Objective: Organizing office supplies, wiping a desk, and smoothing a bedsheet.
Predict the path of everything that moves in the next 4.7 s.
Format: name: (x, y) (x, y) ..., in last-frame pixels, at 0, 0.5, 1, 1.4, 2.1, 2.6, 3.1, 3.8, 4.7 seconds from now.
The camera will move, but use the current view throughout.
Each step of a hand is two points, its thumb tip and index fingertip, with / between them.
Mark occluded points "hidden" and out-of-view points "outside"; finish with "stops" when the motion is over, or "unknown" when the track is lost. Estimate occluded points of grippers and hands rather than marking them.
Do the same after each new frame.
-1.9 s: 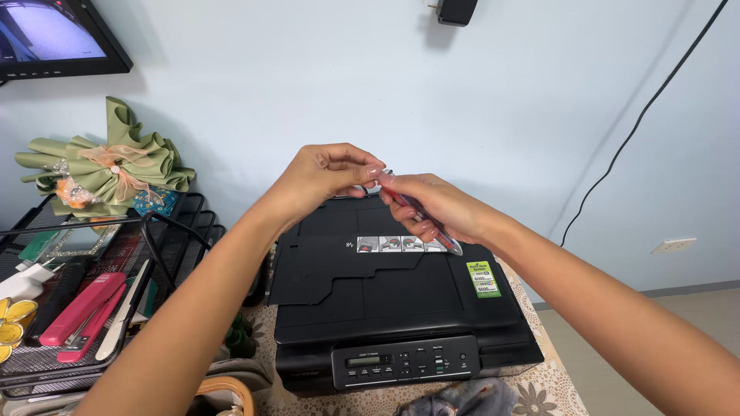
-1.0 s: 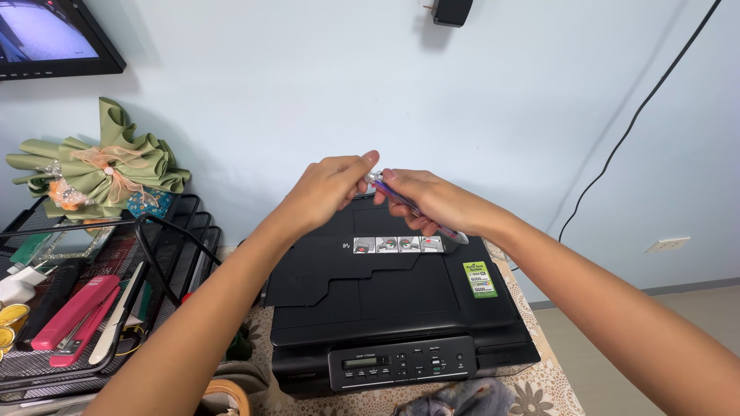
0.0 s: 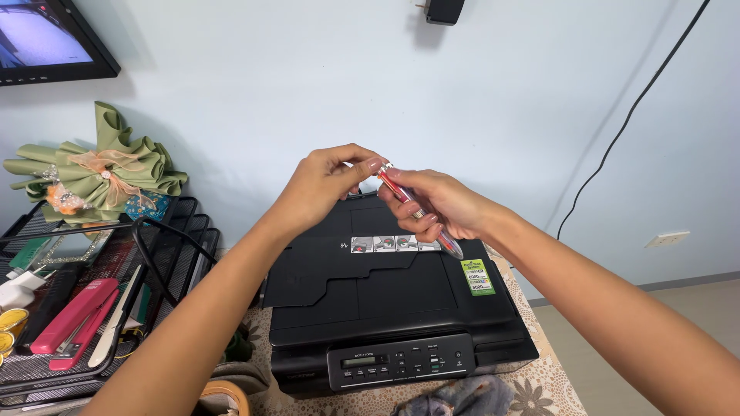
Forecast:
left hand: (380, 164)/(382, 172) (372, 158)/(380, 162) (372, 163)/(380, 166) (378, 162)/(376, 177) (373, 161)/(374, 173) (382, 159)/(363, 180) (374, 159)/(357, 180) (365, 163)/(371, 165) (369, 162)/(373, 154)
right hand: (390, 169)/(390, 202) (394, 167)/(365, 188) (399, 180)/(364, 196) (385, 175)/(403, 204) (398, 195)/(376, 195) (383, 167)/(379, 203) (380, 175)/(364, 199) (384, 184)/(361, 200) (390, 164)/(362, 197)

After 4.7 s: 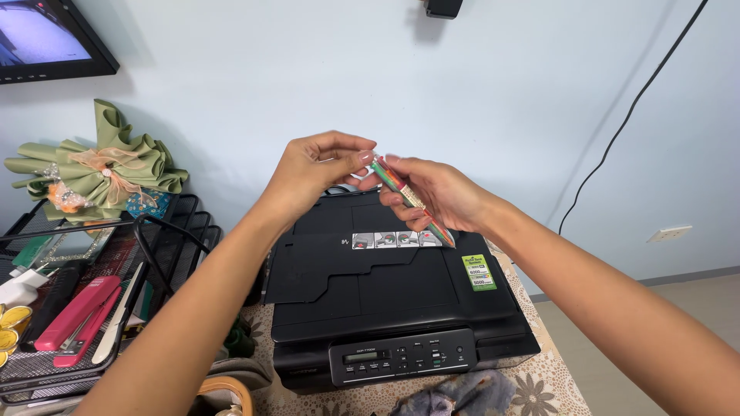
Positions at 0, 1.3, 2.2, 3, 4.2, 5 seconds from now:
multicolor retractable pen: (413, 200) (418, 210) (270, 273) outside (484, 316) outside
yellow sticky note strip: hidden hidden hidden hidden (387, 312) outside
left hand: (367, 155)/(372, 148) (370, 159)/(374, 157) (193, 246)/(212, 241) outside (395, 293)/(399, 267) outside
right hand: (388, 157)/(361, 191) (388, 175)/(355, 192) (227, 238)/(235, 280) outside (433, 278)/(431, 311) outside/(724, 401)

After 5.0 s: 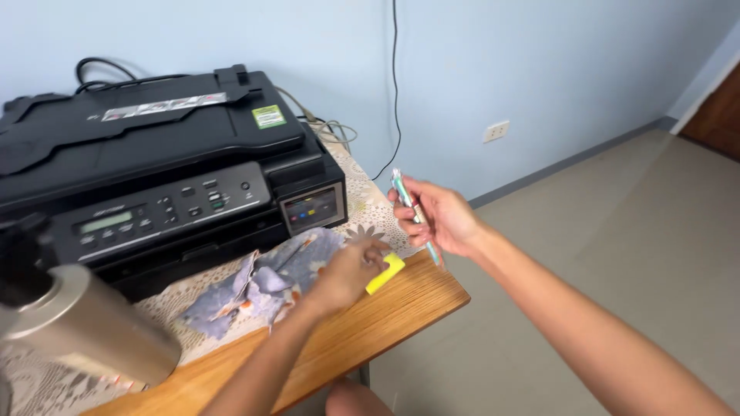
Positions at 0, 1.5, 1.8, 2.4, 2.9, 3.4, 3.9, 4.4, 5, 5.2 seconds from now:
multicolor retractable pen: (417, 218) (428, 200) (418, 196) (415, 187) (411, 191) (404, 196) (430, 174) (427, 174) (442, 175) (440, 174)
yellow sticky note strip: (383, 273) (395, 234) (392, 236) (393, 233) (391, 234) (389, 234) (396, 230) stops
left hand: (385, 265)/(388, 250) (392, 248)/(380, 226) (390, 249)/(376, 225) (388, 247)/(370, 222) (386, 245)/(368, 219) (387, 242)/(368, 218) (386, 247)/(377, 220) stops
right hand: (407, 179)/(395, 202) (378, 205)/(389, 206) (375, 213)/(398, 219) (377, 202)/(390, 214) (383, 216)/(400, 218) (380, 221)/(396, 219) (421, 172)/(411, 174) (420, 173)/(432, 143) (455, 153)/(441, 180) (455, 158)/(438, 177)

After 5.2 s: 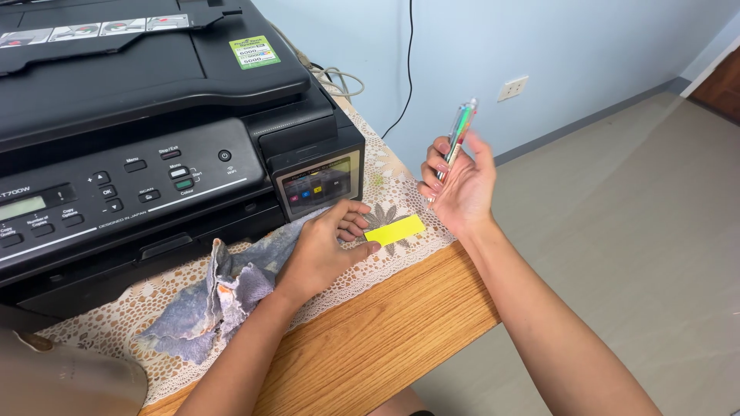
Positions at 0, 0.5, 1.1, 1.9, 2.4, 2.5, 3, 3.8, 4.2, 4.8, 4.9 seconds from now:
multicolor retractable pen: (452, 153) (449, 152) (448, 152) (433, 187) (419, 182) (418, 181) (435, 172) (463, 153) (459, 152) stops
right hand: (475, 131)/(450, 157) (464, 132)/(445, 155) (472, 122)/(446, 161) (373, 196)/(395, 195) (382, 205)/(406, 210) (383, 208)/(406, 210) (423, 145)/(421, 175) (495, 130)/(461, 144) (482, 131)/(454, 157) (487, 127)/(450, 157) (484, 127)/(450, 153)

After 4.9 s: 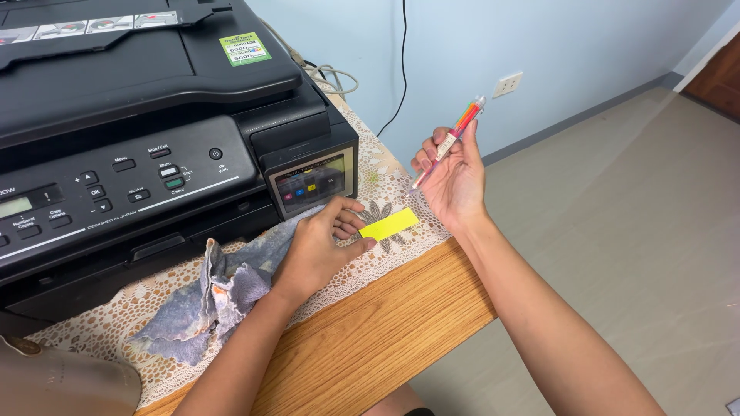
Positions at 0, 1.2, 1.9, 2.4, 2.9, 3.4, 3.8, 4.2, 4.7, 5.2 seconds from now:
multicolor retractable pen: (447, 144) (434, 176) (412, 172) (432, 155) (449, 140) (439, 140) (444, 132) (447, 142) (457, 153) (429, 175)
right hand: (477, 118)/(443, 145) (385, 178)/(387, 180) (381, 197)/(404, 203) (437, 131)/(409, 141) (463, 125)/(447, 128) (463, 115)/(430, 145) (473, 117)/(423, 107) (498, 115)/(448, 151) (449, 124)/(422, 111) (374, 184)/(387, 191)

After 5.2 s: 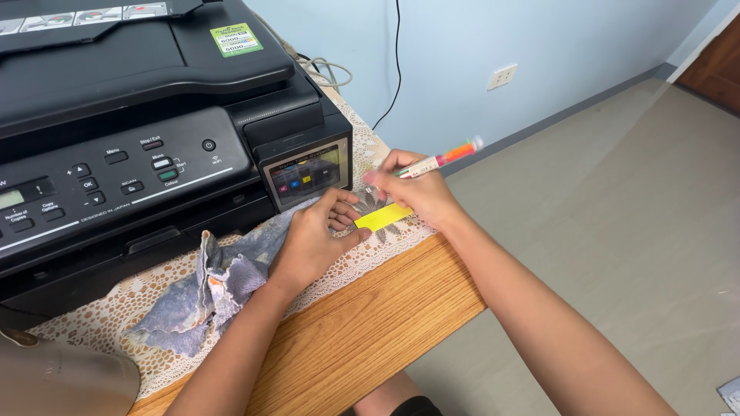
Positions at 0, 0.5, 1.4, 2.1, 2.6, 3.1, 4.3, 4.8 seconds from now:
multicolor retractable pen: (423, 166) (408, 160) (448, 140) (442, 146) (443, 149) (452, 142) (427, 160) (420, 155)
right hand: (369, 177)/(382, 183) (372, 194)/(398, 199) (443, 128)/(446, 123) (462, 123)/(436, 140) (463, 116)/(436, 144) (494, 112)/(452, 150) (419, 138)/(394, 153) (382, 182)/(406, 188)

